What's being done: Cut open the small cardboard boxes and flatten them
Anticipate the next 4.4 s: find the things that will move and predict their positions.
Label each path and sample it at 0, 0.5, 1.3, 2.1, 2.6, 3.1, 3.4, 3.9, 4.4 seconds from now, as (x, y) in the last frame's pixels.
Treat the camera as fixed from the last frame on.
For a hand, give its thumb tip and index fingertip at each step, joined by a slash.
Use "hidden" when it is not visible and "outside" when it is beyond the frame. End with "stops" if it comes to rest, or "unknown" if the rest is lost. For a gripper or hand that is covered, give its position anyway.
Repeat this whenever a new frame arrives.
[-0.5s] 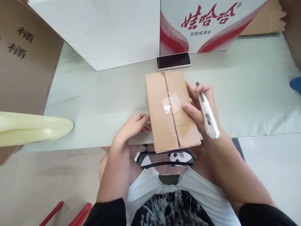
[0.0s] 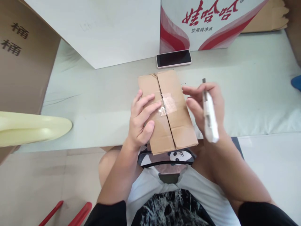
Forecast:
small brown cardboard box: (167, 112) (175, 116) stops
white utility knife: (209, 114) (228, 124) (220, 127) (222, 126) (223, 128) (218, 129) (218, 127) (221, 129) (221, 129)
left hand: (153, 123)/(162, 104) (165, 130)/(173, 111) (163, 131)/(171, 112) (163, 130)/(172, 111) (164, 131)/(171, 113) (163, 130)/(174, 110) (163, 130)/(172, 110) stops
right hand: (188, 99)/(198, 94) (186, 108)/(179, 108) (181, 111)/(180, 110) (179, 112)/(177, 110) (182, 113)/(181, 112) (181, 109)/(184, 100) (181, 113)/(183, 115) (181, 112)/(179, 111) (182, 112)/(180, 112)

